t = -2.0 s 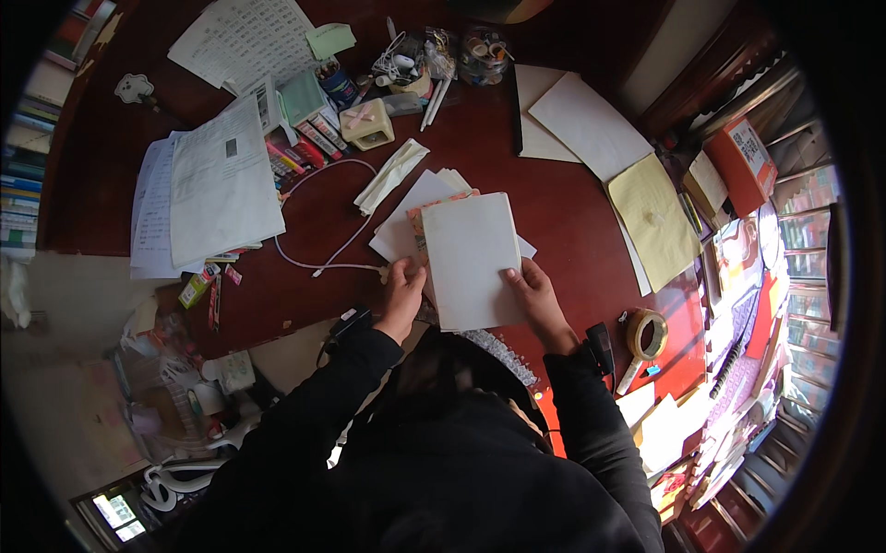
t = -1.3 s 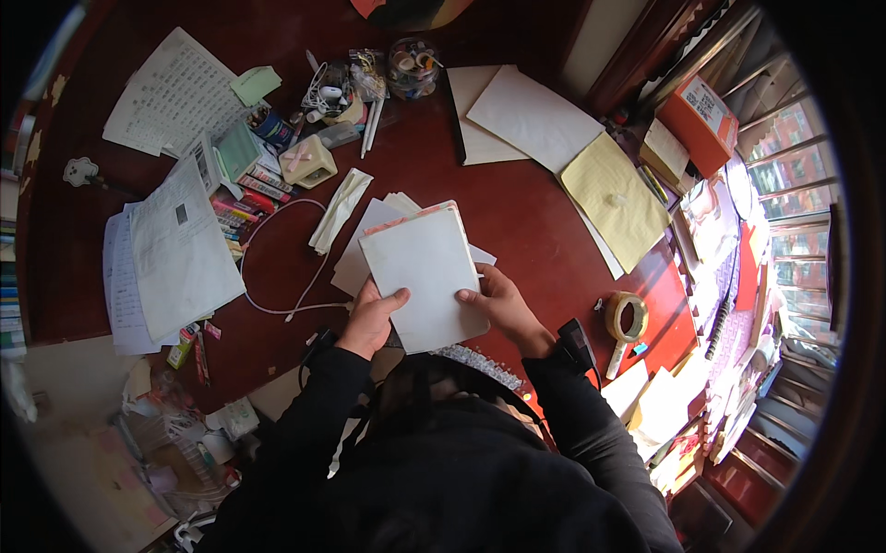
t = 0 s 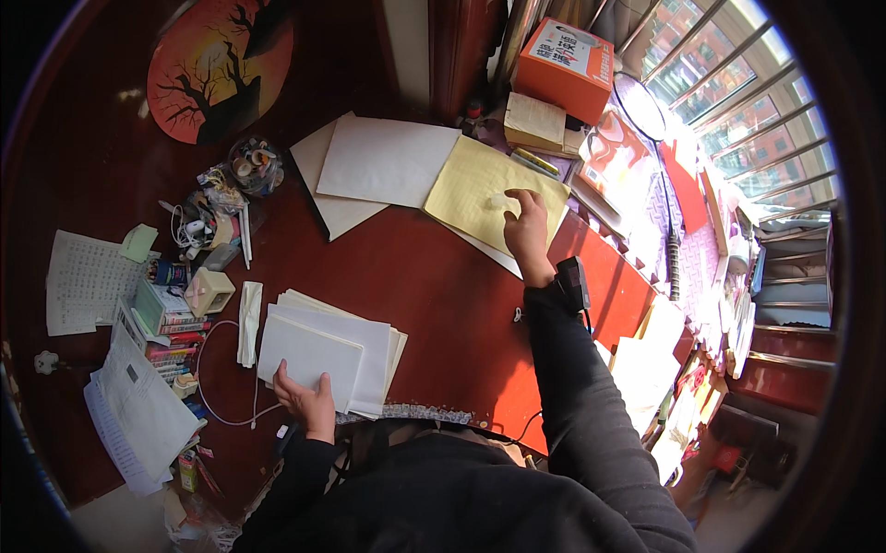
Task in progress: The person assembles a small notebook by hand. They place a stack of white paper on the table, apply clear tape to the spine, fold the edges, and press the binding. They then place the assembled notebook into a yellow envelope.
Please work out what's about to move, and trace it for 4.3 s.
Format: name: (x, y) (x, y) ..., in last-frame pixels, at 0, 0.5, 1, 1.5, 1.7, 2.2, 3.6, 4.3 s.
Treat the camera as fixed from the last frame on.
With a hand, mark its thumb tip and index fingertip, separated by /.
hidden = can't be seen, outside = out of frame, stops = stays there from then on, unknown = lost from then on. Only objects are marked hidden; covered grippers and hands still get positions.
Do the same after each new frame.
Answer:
stack of small white paper: (310, 361) (319, 329) (322, 314) stops
yellow lined sheet: (491, 198) (491, 198) (500, 201) (462, 267) (434, 295) (436, 292) (427, 286) (427, 286)
small white eraser: (496, 202) (532, 224) (557, 260) (578, 292) stops
stiff white card sheet: (491, 253) (491, 253) (491, 253) (491, 253) (491, 253) (499, 201) (492, 205) (498, 210)
large white paper sheet: (386, 160) (386, 160) (386, 160) (386, 160) (386, 160) (386, 160) (376, 145) (350, 160)
left hand: (324, 379)/(289, 366) (370, 347)/(356, 314) (443, 205)/(427, 193) (377, 284)/(377, 275) (359, 299)/(358, 292) (375, 296)/(367, 283) (356, 204)/(358, 179) (439, 214)/(427, 200)
right hand: (505, 214)/(507, 194) (523, 233)/(530, 220) (578, 285)/(586, 268) (517, 295)/(553, 248) (516, 286)/(537, 249) (494, 257)/(487, 216) (494, 255)/(485, 219) (522, 258)/(548, 228)

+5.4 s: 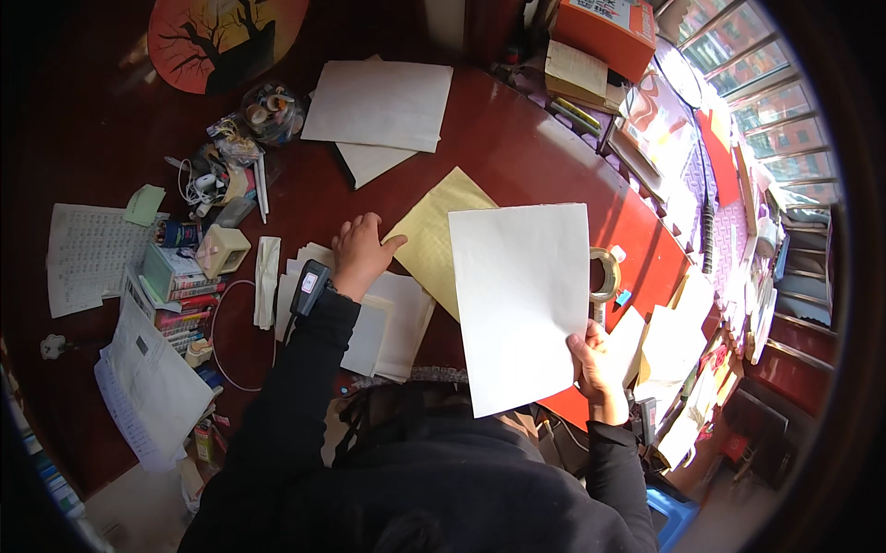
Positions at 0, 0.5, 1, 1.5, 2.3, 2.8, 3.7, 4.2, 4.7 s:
yellow lined sheet: (436, 238) (432, 210) (428, 335) (364, 347) (489, 346) (271, 365) (457, 352) (487, 363) (496, 354)
stiff white card sheet: (521, 304) (559, 356) (496, 351) (499, 332) (704, 404) (651, 393) (503, 292) stops
left hand: (394, 236)/(374, 220) (352, 186)/(357, 186) (262, 299)/(277, 291) (231, 330)/(243, 321) (406, 269)/(415, 271) (356, 292)/(372, 297) (381, 274)/(392, 281) (456, 297)/(455, 303) (458, 327)/(455, 298)
right hand: (569, 334)/(566, 319) (571, 386)/(572, 378) (519, 365)/(518, 355) (534, 379)/(538, 366) (626, 427)/(621, 409) (605, 419)/(602, 407) (541, 389)/(547, 377) (544, 321)/(541, 317) (548, 315)/(548, 319)

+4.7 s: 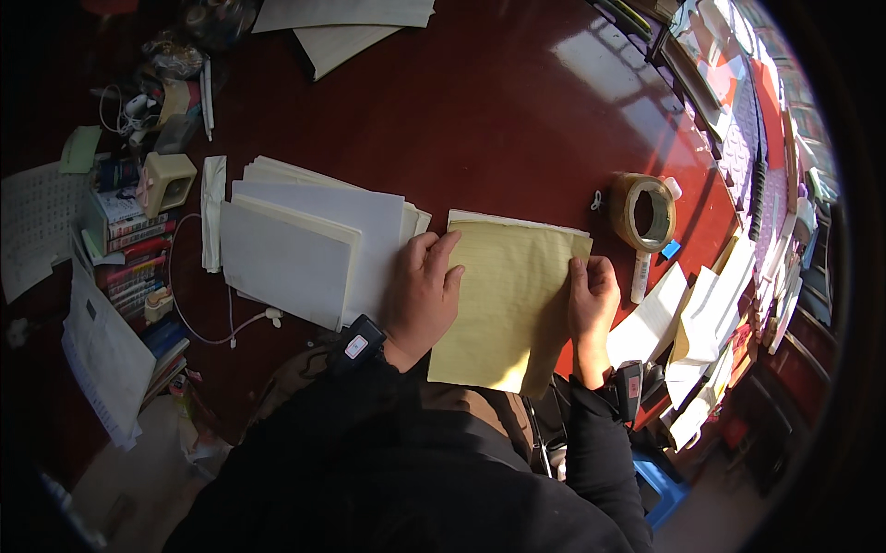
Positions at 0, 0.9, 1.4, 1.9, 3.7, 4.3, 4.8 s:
creased folded paper booklet: (700, 318) (700, 318) (700, 318) (700, 318) (701, 336) (720, 348) (714, 356)
left hand: (457, 268)/(453, 228) (468, 268)/(463, 217) (471, 269)/(463, 216) (465, 270)/(459, 214) (442, 243)/(433, 180) (432, 238)/(425, 170) (434, 244)/(425, 175)
right hand: (575, 259)/(574, 265) (578, 258)/(577, 267) (578, 257)/(575, 268) (570, 264)/(575, 274) (692, 368)/(712, 352) (690, 361)/(698, 347) (680, 356)/(703, 326)

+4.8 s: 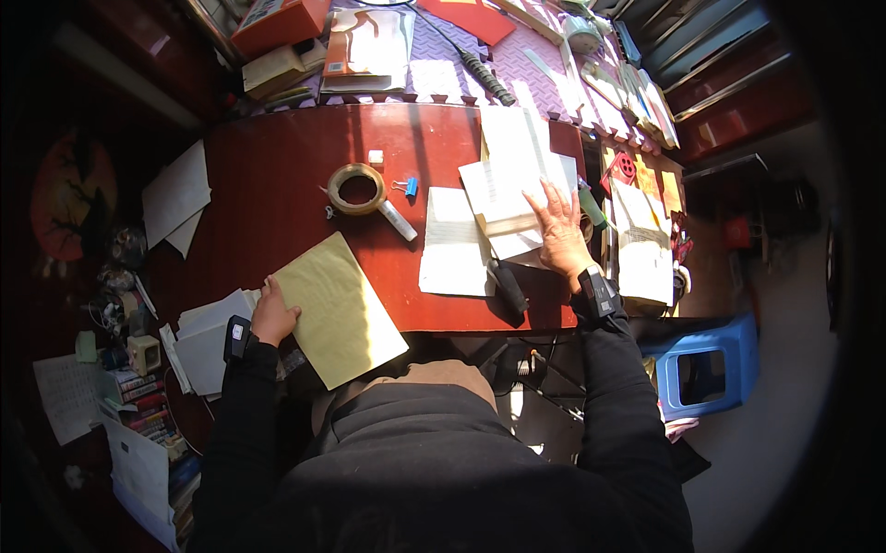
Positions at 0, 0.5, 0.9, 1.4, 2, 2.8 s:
creased folded paper booklet: (507, 205) (552, 88) (503, 160) stops
thin notebook with red print: (532, 253) (532, 253) (532, 253) (535, 228) (594, 233) (457, 292)
left hand: (297, 310)/(267, 275) (298, 315)/(268, 276) (297, 316)/(267, 278) (296, 315)/(266, 277) (297, 311)/(268, 273) (334, 294)/(348, 276)
right hand: (546, 238)/(526, 198) (590, 112)/(590, 99) (512, 202)/(516, 155) (568, 247)/(586, 252) (623, 279)/(614, 281) (533, 325)/(523, 322)

